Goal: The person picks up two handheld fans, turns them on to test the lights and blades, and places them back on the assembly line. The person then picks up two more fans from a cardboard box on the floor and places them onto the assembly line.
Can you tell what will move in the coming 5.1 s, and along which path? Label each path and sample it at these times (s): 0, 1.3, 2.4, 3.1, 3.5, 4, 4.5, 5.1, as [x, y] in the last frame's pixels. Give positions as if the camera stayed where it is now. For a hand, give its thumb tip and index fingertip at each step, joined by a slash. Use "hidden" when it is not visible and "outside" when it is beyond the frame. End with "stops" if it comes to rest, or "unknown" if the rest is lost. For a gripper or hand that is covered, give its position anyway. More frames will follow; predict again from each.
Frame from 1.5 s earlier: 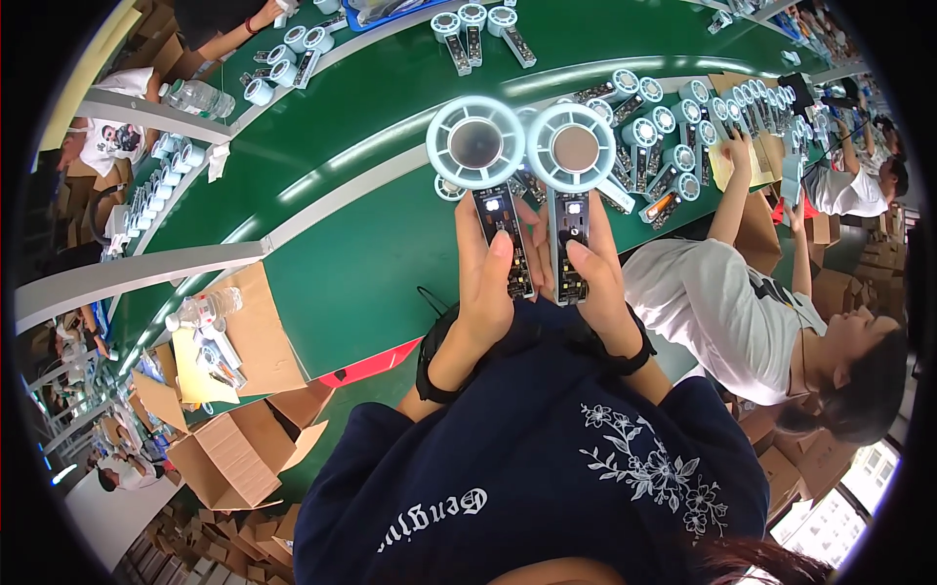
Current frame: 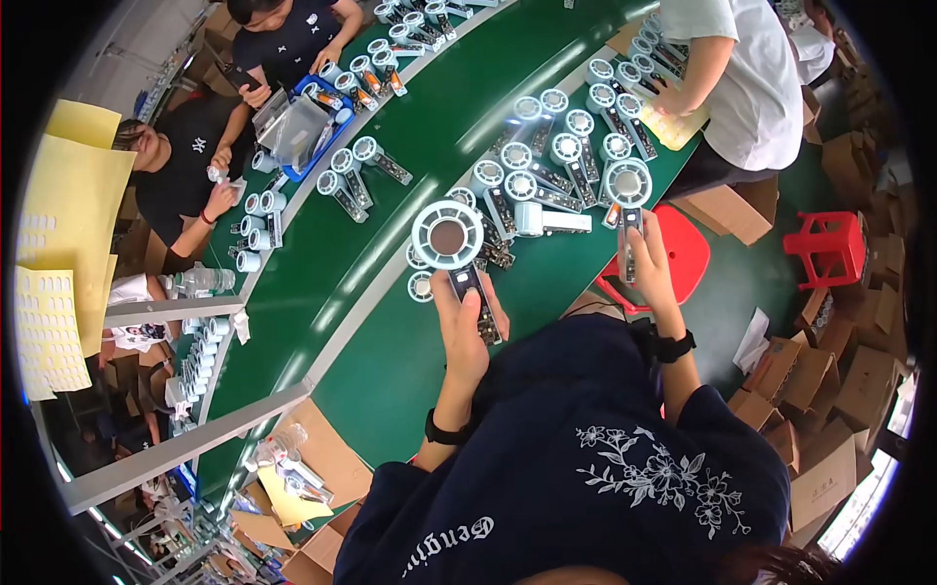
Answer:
light blue handheld fan: [457, 260] [551, 267] stops
light blue handheld fan: [628, 205] [664, 185] [654, 189] stops
light blue handheld fan: [376, 156] [376, 156] [328, 220] [328, 240] [324, 242] [311, 229] [301, 361] [290, 360]
light blue handheld fan: hidden outside outside [530, 13] [513, 16] [449, 20] [433, 203] [422, 237]
left hand: [469, 287]/[464, 262] [539, 293]/[531, 268] [347, 234]/[350, 241] [349, 278]/[348, 280] [341, 274]/[334, 277] [355, 266]/[370, 245] [375, 339]/[371, 300] [362, 353]/[353, 303]
right hand: [631, 227]/[625, 211] [646, 196]/[652, 191] outside [515, 34]/[540, 33] [506, 19]/[509, 25] [486, 30]/[466, 55] [467, 247]/[458, 260] [458, 300]/[441, 277]

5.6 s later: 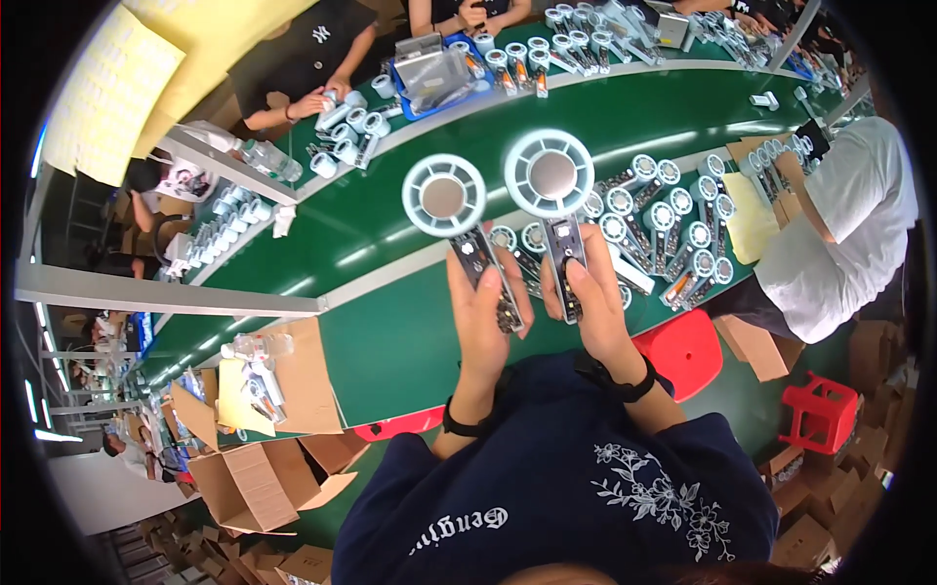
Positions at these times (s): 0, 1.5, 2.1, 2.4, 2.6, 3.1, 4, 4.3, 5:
light blue handheld fan: [457, 221] [468, 224] [479, 221] [484, 224] [490, 226] [478, 233] [545, 253] [586, 231] [742, 222]
light blue handheld fan: [556, 202] [553, 210] [559, 208] [566, 211] [571, 218] [604, 210] [626, 250] [656, 241] [762, 235]
left hand: [486, 268]/[486, 222] [500, 272]/[495, 224] [506, 265]/[497, 219] [500, 262]/[508, 220] [501, 258]/[514, 223] [499, 261]/[509, 230] [551, 284]/[558, 256] [596, 259]/[604, 237] [747, 242]/[730, 243]
right hand: [574, 260]/[556, 243] [567, 268]/[553, 244] [573, 263]/[554, 241] [572, 256]/[559, 236] [575, 255]/[568, 235] [601, 250]/[598, 219] [628, 285]/[607, 264] [661, 272]/[639, 254] [751, 247]/[748, 255]

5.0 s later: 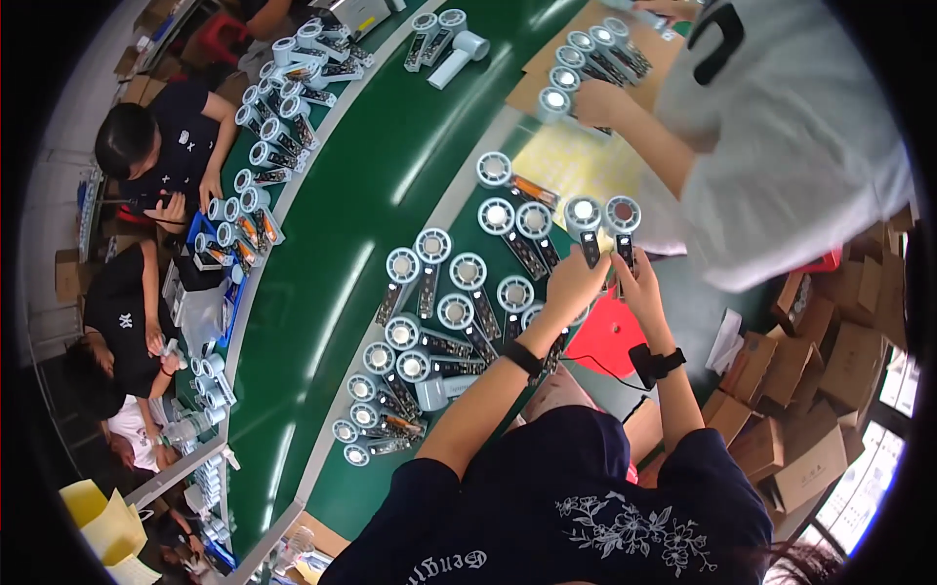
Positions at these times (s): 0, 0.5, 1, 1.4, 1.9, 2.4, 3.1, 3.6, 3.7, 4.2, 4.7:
light blue handheld fan: [586, 227] [579, 254] stops
light blue handheld fan: [622, 227] [612, 225] [612, 227] [609, 232] [595, 215] stops
light blue handheld fan: [463, 54] [463, 54] [453, 81] [465, 105] [427, 153] [487, 189] [382, 271] [382, 359] [391, 403] [386, 500] [371, 521]
light blue handheld fan: hidden hidden outside outside outside outside [545, 1] [499, 48] [463, 60] [420, 370] [440, 456]
left hand: [604, 253]/[585, 259] [480, 137]/[461, 136] [437, 115]/[424, 95] [447, 121]/[434, 108] [432, 188]/[418, 193] [485, 255]/[497, 237] [421, 344]/[427, 334] [432, 417]/[437, 406] [434, 455]/[446, 448] [422, 507]/[410, 494] [397, 545]/[391, 519]
right hand: [613, 257]/[614, 263] [602, 237]/[611, 244] [612, 225]/[614, 237] [612, 224]/[611, 237] [584, 235]/[604, 238] outside/[303, 11] [540, 9]/outside [478, 36]/[476, 37] [454, 55]/[443, 54] [448, 433]/[427, 425] [464, 534]/[442, 512]

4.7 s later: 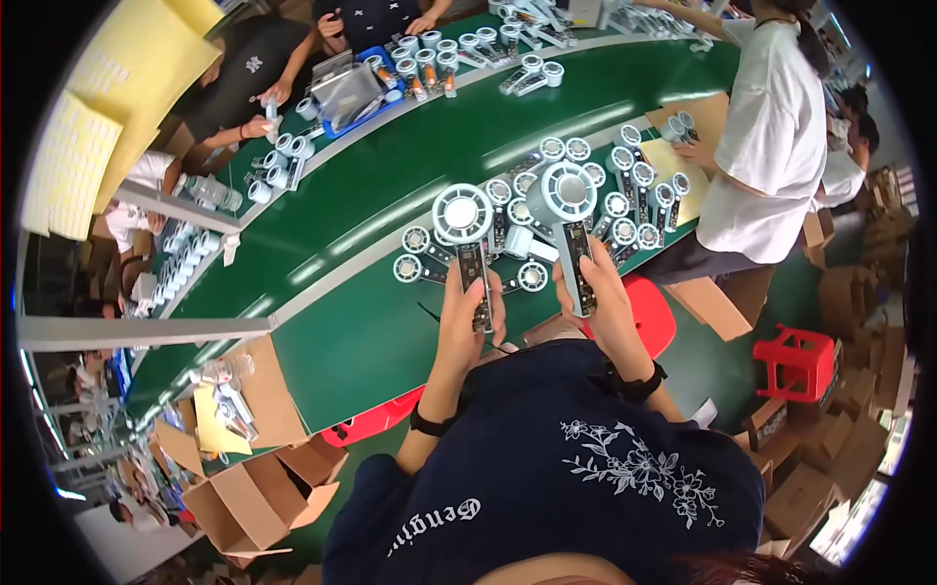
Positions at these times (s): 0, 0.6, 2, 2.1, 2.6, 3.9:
light blue handheld fan: [467, 234] [452, 214] [480, 185] [476, 187] [484, 203] [472, 215]
light blue handheld fan: [568, 214] [532, 199] [538, 185] [534, 184] [543, 199] [532, 205]
left hand: [475, 277]/[480, 253] [463, 261]/[475, 225] [491, 227]/[494, 201] [488, 228]/[492, 200] [502, 247]/[493, 216] [489, 254]/[485, 225]
right hand: [585, 259]/[563, 241] [550, 244]/[536, 213] [557, 227]/[544, 200] [552, 227]/[542, 199] [552, 242]/[541, 214] [544, 246]/[531, 217]

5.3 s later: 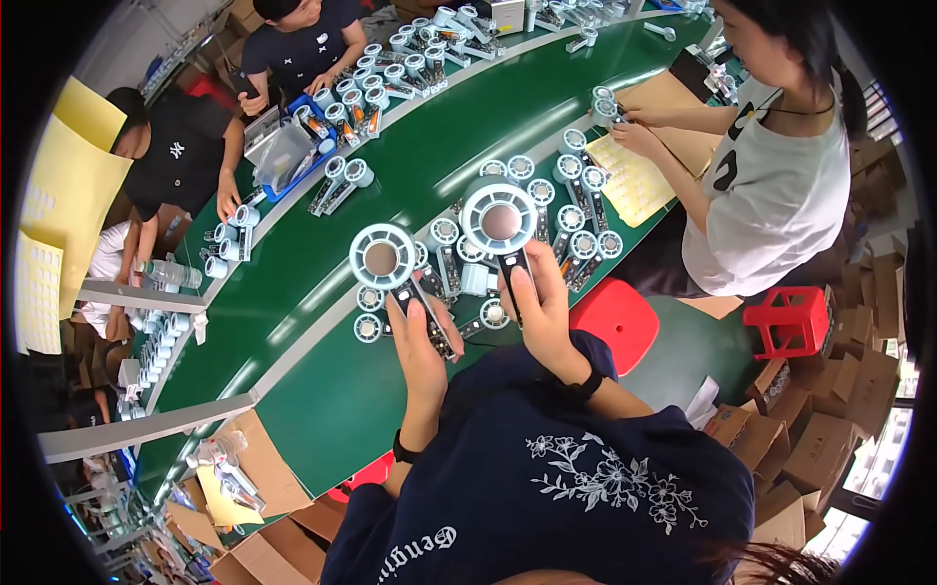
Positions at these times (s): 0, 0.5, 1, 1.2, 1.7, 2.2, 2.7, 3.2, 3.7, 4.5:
light blue handheld fan: [488, 317] [488, 317] [488, 317] [488, 317] [488, 317] [488, 317] [488, 317] [488, 317] [490, 327] [457, 336]
light blue handheld fan: [602, 253] [602, 253] [602, 253] [602, 253] [602, 253] [602, 253] [602, 253] [602, 253] [616, 209] [568, 166]
light blue handheld fan: [394, 278] [441, 258] [480, 238] [510, 217] [544, 195] [581, 150] [576, 153] [581, 146] stops
light blue handheld fan: [505, 238] [537, 253] [583, 243] [585, 260] [641, 250] [611, 139] [592, 132] stops
left hand: [410, 300]/[417, 276] [452, 293]/[462, 262] [491, 268]/[504, 253] [525, 240]/[528, 246] [571, 207]/[570, 219] [606, 160]/[596, 171] [608, 161]/[601, 170] [507, 240]/[509, 236] [473, 364]/[460, 343] [458, 368]/[442, 363]
right hand: [516, 268]/[510, 245] [548, 283]/[539, 257] [580, 278]/[573, 265] [592, 299]/[588, 294] [641, 292]/[639, 290] [612, 169]/[612, 174] [609, 170]/[612, 161] [602, 241]/[613, 243] [605, 197]/[622, 194] [562, 188]/[578, 167]

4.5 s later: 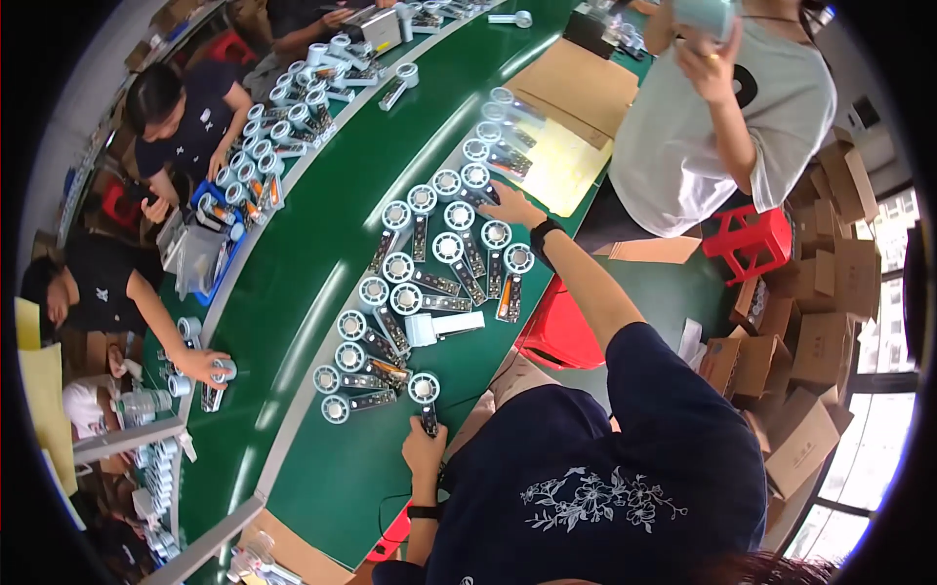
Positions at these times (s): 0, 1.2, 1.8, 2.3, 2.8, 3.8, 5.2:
light blue handheld fan: [401, 82] [401, 82] [401, 82] [401, 82] [401, 82] [366, 94] outside
light blue handheld fan: [514, 19] [514, 19] [514, 19] [514, 19] [514, 19] [464, 31] [397, 522]
red plastic stool: [564, 328] [620, 368] [629, 366] [629, 366] [629, 366] hidden hidden
left hand: [439, 425]/[422, 425] [468, 458]/[465, 465] [453, 453]/[448, 452] [362, 290]/[355, 282] [314, 199]/[295, 193] [398, 190]/[395, 198] outside/[405, 574]
right hand: [481, 209]/[492, 180] [596, 392]/[594, 388] [594, 392]/[590, 395] [492, 25]/[472, 31] outside [471, 29]/[472, 23] [442, 517]/[426, 515]

